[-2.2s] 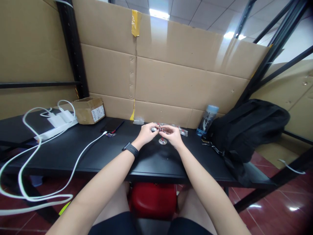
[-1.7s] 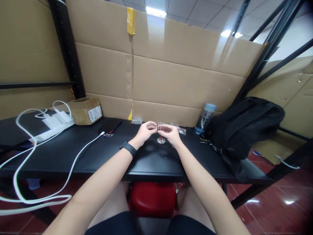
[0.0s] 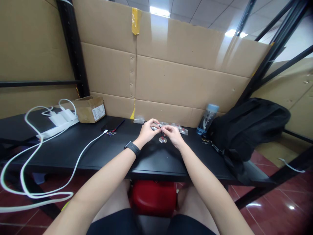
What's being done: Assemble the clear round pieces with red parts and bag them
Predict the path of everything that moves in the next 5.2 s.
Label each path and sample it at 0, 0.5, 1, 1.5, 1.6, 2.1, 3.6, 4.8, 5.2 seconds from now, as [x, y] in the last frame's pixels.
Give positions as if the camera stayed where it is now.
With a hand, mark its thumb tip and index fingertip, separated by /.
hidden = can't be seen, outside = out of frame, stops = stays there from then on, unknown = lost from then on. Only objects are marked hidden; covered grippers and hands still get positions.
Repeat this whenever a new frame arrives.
clear round piece: [162, 129] [161, 129] [159, 131] [155, 133] [155, 131] [157, 131] [169, 130] [171, 134] [169, 135]
clear round piece: [163, 140] [163, 140] [163, 140] [162, 139] [163, 135] [161, 132] [170, 131] [172, 135] [169, 136]
small red part: [161, 129] [161, 130] [160, 131] [156, 132] [156, 131] [158, 131] [168, 130] [170, 134] [168, 135]
small clear plastic bag: [139, 120] [139, 120] [139, 120] [139, 120] [139, 120] [139, 120] [139, 120] [163, 136] [163, 136]
left hand: [162, 130]/[159, 125] [163, 133]/[163, 129] [161, 134]/[161, 133] [155, 131]/[155, 133] [156, 131]/[155, 132] [158, 132]/[157, 131] [137, 122]/[136, 125] [160, 144]/[163, 142] [160, 145]/[163, 143]
right hand: [162, 129]/[161, 130] [162, 129]/[162, 131] [162, 129]/[162, 132] [162, 138]/[163, 139] [162, 135]/[163, 136] [160, 131]/[161, 128] [165, 135]/[167, 126] [166, 139]/[171, 135] [165, 141]/[168, 137]

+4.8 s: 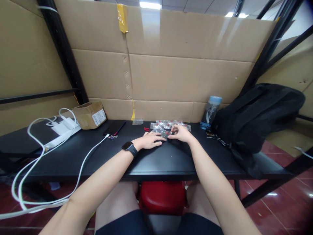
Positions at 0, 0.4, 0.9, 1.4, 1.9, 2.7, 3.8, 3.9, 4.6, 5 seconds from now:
clear round piece: [173, 131] [171, 133] [170, 133] [164, 133] [162, 132] hidden [163, 132] stops
clear round piece: [174, 133] [171, 133] [171, 134] [165, 134] [163, 133] hidden [164, 133] stops
left hand: [162, 143]/[166, 140] [162, 144]/[166, 141] [162, 144]/[166, 141] [162, 145]/[166, 142] [165, 141]/[167, 138] [164, 142]/[165, 142] [159, 134]/[159, 136] [158, 133]/[158, 136] [163, 135]/[163, 135] [158, 134]/[157, 136]
right hand: [168, 138]/[173, 133] [168, 139]/[170, 135] [168, 138]/[168, 137] [164, 133]/[167, 129] [164, 133]/[164, 128] [163, 133]/[165, 129] [169, 133]/[169, 136] [169, 133]/[169, 136] [166, 137]/[163, 135] [165, 137]/[164, 130]

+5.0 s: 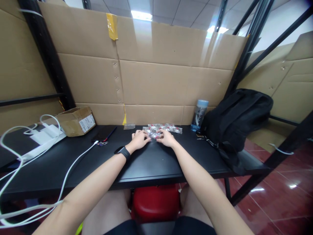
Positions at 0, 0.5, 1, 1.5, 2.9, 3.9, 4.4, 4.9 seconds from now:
clear round piece: hidden hidden [168, 127] [171, 133] [156, 131] [154, 132] [152, 131] [152, 131]
small red part: hidden [139, 135] [139, 135] [146, 136] [150, 131] [152, 132] [152, 131] [150, 130]
small clear plastic bag: [154, 135] [163, 124] [159, 127] hidden hidden hidden hidden hidden
left hand: [150, 139]/[149, 141] [137, 135]/[138, 132] [137, 135]/[139, 135] [144, 137]/[145, 137] [150, 132]/[151, 132] [150, 133]/[150, 133] [150, 132]/[151, 132] [149, 130]/[149, 130]
right hand: [157, 141]/[156, 134] [165, 126]/[167, 120] [165, 132]/[166, 129] [169, 139]/[169, 134] [151, 136]/[153, 128] [152, 132]/[153, 133] [153, 130]/[154, 130] [150, 132]/[151, 130]

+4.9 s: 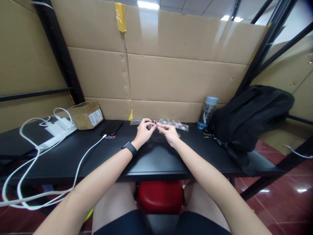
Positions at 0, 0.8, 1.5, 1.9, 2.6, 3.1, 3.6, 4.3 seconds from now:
clear round piece: [158, 127] [161, 127] [161, 135] stops
clear round piece: [179, 135] [177, 135] [176, 134] [176, 135] [176, 139] [168, 127] [162, 127] [159, 128]
small red part: [157, 126] [160, 127] [161, 134] stops
small red part: hidden hidden [144, 129] [144, 131] [148, 127] [154, 126] [156, 126] [158, 127]
left hand: [156, 126]/[156, 126] [158, 129]/[160, 127] [140, 130]/[144, 127] [144, 131]/[144, 133] [149, 128]/[149, 128] [153, 127]/[154, 127] [156, 127]/[156, 128] [156, 126]/[157, 126]
right hand: [158, 128]/[157, 126] [161, 128]/[160, 130] [176, 136]/[176, 131] [175, 139]/[175, 134] [180, 144]/[173, 138] [164, 132]/[163, 123] [156, 133]/[158, 121] [159, 128]/[159, 131]

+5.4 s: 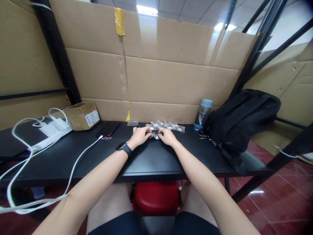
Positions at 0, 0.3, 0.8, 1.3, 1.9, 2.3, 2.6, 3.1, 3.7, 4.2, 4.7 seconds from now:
clear round piece: [157, 136] [156, 131] [156, 132] [159, 132] [162, 130] [166, 132] [164, 136] [165, 136] [159, 136] stops
clear round piece: [152, 133] [153, 130] [154, 131] [159, 131] [162, 129] [165, 131] [164, 136] [164, 135] [158, 135] stops
small red part: [159, 133] [157, 130] [156, 131] [160, 132] [163, 131] [167, 132] [165, 137] [164, 137] hidden hidden hidden
small red part: [151, 133] [152, 130] [154, 130] [159, 132] [162, 130] [166, 132] [164, 137] [164, 136] hidden hidden hidden
small clear plastic bag: [133, 123] [133, 123] [133, 123] [133, 125] [141, 127] [157, 136] [157, 135] [156, 136] stops
left hand: [151, 133]/[151, 134] [151, 130]/[150, 131] [153, 132]/[151, 132] [146, 132]/[144, 131] [145, 138]/[143, 138] [155, 146]/[158, 143] [155, 146]/[158, 141] [155, 149]/[158, 143] stops
right hand: [159, 135]/[158, 136] [155, 131]/[156, 133] [154, 131]/[156, 128] [154, 136]/[155, 129] [158, 135]/[158, 129] [162, 138]/[161, 132] [161, 145]/[162, 139] [160, 143]/[163, 140] [158, 139]/[158, 135] [158, 140]/[158, 135] [156, 137]/[158, 132]

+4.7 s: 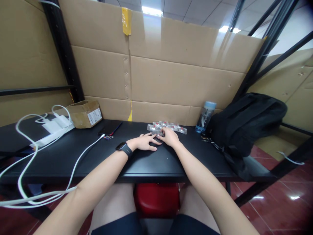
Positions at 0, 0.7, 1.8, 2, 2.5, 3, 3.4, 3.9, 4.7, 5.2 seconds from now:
clear round piece: [158, 135] [158, 134] [156, 136] [157, 136] [157, 134] [156, 135] [164, 135] [169, 129] [168, 126] [168, 126]
clear round piece: [158, 135] [158, 134] [156, 135] [157, 136] [157, 133] [156, 135] [164, 134] [169, 129] [168, 126] [168, 126]
small clear plastic bag: [157, 137] [158, 136] [157, 136] [158, 136] [157, 134] [156, 135] [163, 135] [169, 129] [168, 127] [168, 127]
left hand: [156, 150]/[161, 144] [155, 145]/[156, 141] [152, 135]/[150, 135] [156, 137]/[156, 135] [153, 137]/[155, 131] [151, 136]/[152, 129] [152, 137]/[153, 130] [152, 139]/[153, 136] [150, 143]/[152, 137] [152, 145]/[155, 138]
right hand: [158, 137]/[160, 133] [159, 139]/[159, 139] [162, 135]/[164, 138] [163, 134]/[163, 135] [161, 136]/[159, 133] [161, 138]/[161, 131] [170, 136]/[168, 130] [174, 130]/[173, 127] [173, 134]/[170, 131] [184, 134]/[181, 132]

